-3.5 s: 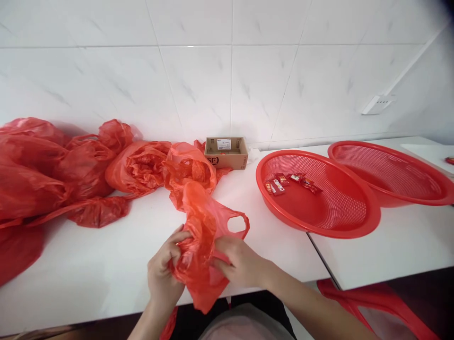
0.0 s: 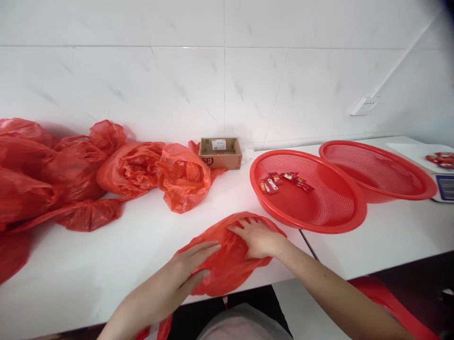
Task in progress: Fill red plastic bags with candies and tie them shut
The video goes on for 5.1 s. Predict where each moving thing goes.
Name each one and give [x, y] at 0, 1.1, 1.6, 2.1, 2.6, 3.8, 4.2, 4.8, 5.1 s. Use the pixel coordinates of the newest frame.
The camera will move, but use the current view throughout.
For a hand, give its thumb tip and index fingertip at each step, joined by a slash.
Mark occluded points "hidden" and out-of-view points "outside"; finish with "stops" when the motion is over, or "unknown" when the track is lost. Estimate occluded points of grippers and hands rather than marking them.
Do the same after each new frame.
red plastic bag: [228, 253] [224, 247] [221, 245] [221, 241] [218, 237] stops
red candy packet with pale yellow picture: [306, 187] hidden [307, 193] [304, 188] [251, 245] [225, 243] stops
small dark red candy: hidden hidden hidden hidden [237, 222] [210, 233] stops
small orange-red candy: hidden hidden hidden hidden hidden hidden [270, 186] [251, 190] [233, 194]
left hand: [205, 267]/[217, 244] [194, 255]/[195, 237] [193, 255]/[193, 236] [192, 250]/[192, 234] [197, 246]/[198, 229] [189, 245]/[184, 228] [189, 258]/[188, 242] [191, 265]/[192, 253] [189, 261]/[193, 242]

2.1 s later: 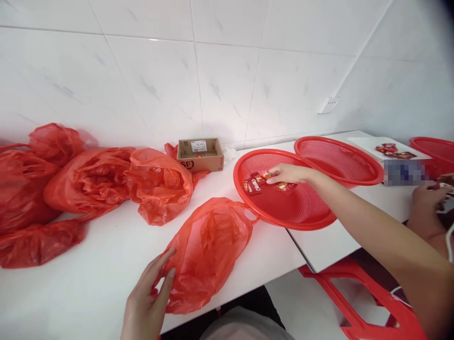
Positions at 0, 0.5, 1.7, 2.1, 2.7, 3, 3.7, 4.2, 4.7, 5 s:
red plastic bag: [207, 251] [203, 249] [203, 246] [204, 246] [203, 245] [202, 249] [200, 255] [200, 258] stops
red candy packet with pale yellow picture: [285, 186] [238, 253] [210, 257] stops
small dark red candy: hidden [220, 232] [188, 255] stops
small orange-red candy: hidden hidden hidden [253, 186] [234, 194] [216, 201] [194, 244] stops
red candy packet with white lettering: [255, 185] [255, 185] hidden hidden hidden hidden [260, 181] [209, 225] stops
red and cream candy: [248, 187] [248, 187] hidden hidden hidden hidden hidden hidden [260, 178] [260, 168]
left hand: [174, 269]/[174, 249] [179, 264]/[180, 243] [170, 265]/[164, 245] [170, 281]/[169, 261] [173, 288]/[175, 272] [170, 283]/[174, 260] [167, 284]/[171, 257] [172, 286]/[167, 253] stops
right hand: [266, 185]/[269, 186] [215, 243]/[222, 239] [247, 184]/[245, 175] [250, 186]/[251, 187] unknown

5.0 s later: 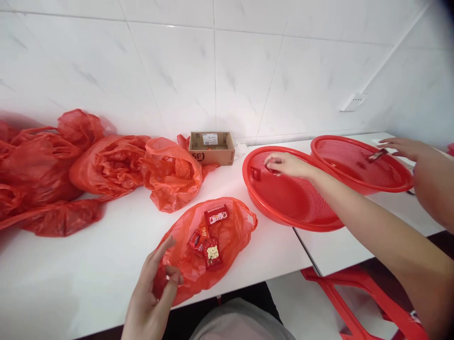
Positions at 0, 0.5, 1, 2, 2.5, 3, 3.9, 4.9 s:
red plastic bag: [204, 247] [204, 246] [204, 247] [184, 268] [143, 281] [164, 254] [178, 248] [188, 238]
red and cream candy: [272, 164] [209, 239] [209, 239] [209, 239] hidden hidden hidden hidden
small red candy packet: [255, 174] [257, 174] [259, 173] [171, 270] hidden hidden hidden hidden
left hand: [177, 266]/[173, 240] [177, 264]/[170, 238] [174, 265]/[161, 238] [117, 274]/[121, 282] unknown
right hand: [269, 167]/[265, 168] [242, 177]/[235, 174] [261, 180]/[262, 179] [252, 285]/[250, 264] [269, 204]/[262, 211] [268, 168]/[258, 178] [198, 201]/[188, 185] [210, 190]/[210, 197]

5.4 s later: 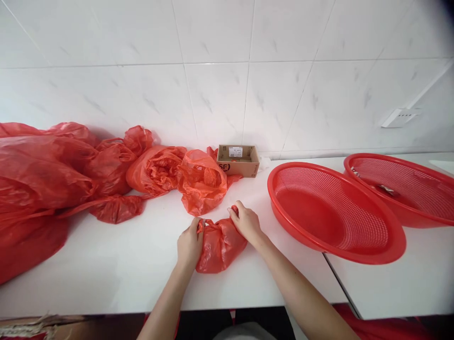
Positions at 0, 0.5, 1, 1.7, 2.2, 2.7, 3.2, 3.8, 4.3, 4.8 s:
red plastic bag: [220, 246] [220, 240] [225, 241] [230, 236] [157, 252] [96, 234] [88, 239] stops
red plastic bag: hidden hidden hidden hidden hidden hidden hidden [204, 187] [226, 201] [234, 210]
open bundle of red plastic bags: [202, 181] [202, 181] [202, 181] [202, 181] [202, 181] [202, 181] [205, 182] [210, 192] [204, 173] [199, 174]
left hand: [203, 225]/[205, 227] [205, 229]/[207, 227] [190, 267]/[194, 275] [232, 234]/[230, 219] [163, 241]/[159, 237] [100, 193]/[104, 194] [202, 203]/[200, 189] [201, 218]/[205, 216] [199, 200]/[196, 198] [224, 223]/[218, 202]
right hand: [230, 210]/[233, 212] [233, 209]/[237, 211] [241, 202]/[242, 205] [249, 196]/[246, 196] [246, 199]/[247, 197] [246, 201]/[246, 199] [242, 202]/[240, 201] [211, 186]/[212, 188] [242, 190]/[237, 192] [248, 199]/[244, 202]

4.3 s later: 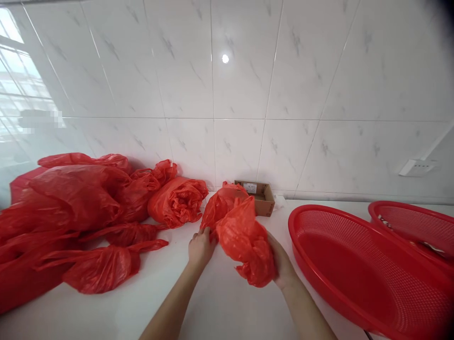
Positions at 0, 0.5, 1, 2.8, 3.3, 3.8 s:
red plastic bag: [246, 243] [254, 255] [256, 262] hidden hidden outside
open bundle of red plastic bags: [221, 208] [220, 209] [226, 207] [240, 208] stops
red plastic basket: [417, 230] [417, 230] [417, 230] [436, 207] [286, 290] [367, 261]
dark red candy with white emblem: hidden hidden hidden [384, 216] [262, 315] [306, 246]
yellow and red candy: hidden hidden hidden [448, 230] [312, 295] hidden
left hand: [214, 237]/[211, 234] [243, 269]/[236, 242] [223, 212]/[217, 197] unknown
right hand: [263, 233]/[257, 233] [269, 243]/[264, 245] [273, 245]/[269, 249] [450, 256]/[421, 246] outside [340, 296]/[317, 267]

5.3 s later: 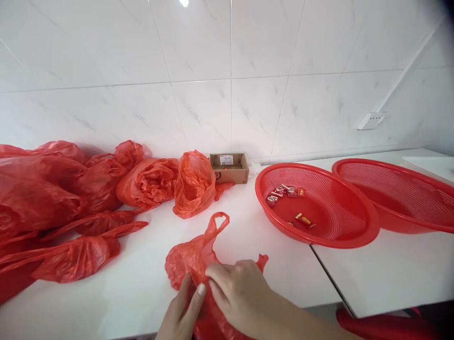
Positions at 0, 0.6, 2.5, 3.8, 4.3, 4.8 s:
red plastic bag: [209, 279] [213, 256] [227, 266] [228, 262] [231, 262] [224, 267]
dark red candy with white emblem: [272, 199] [272, 199] [272, 189] [237, 244] stops
yellow and red candy: [304, 220] [304, 220] [304, 220] hidden [262, 214] [222, 250]
left hand: [203, 286]/[201, 291] [174, 268]/[177, 266] [200, 253]/[205, 244] [188, 245]/[197, 237] [203, 263]/[196, 260] [192, 258]/[194, 258]
right hand: [216, 283]/[212, 285] [245, 246]/[248, 245] [270, 192]/[271, 192] unknown

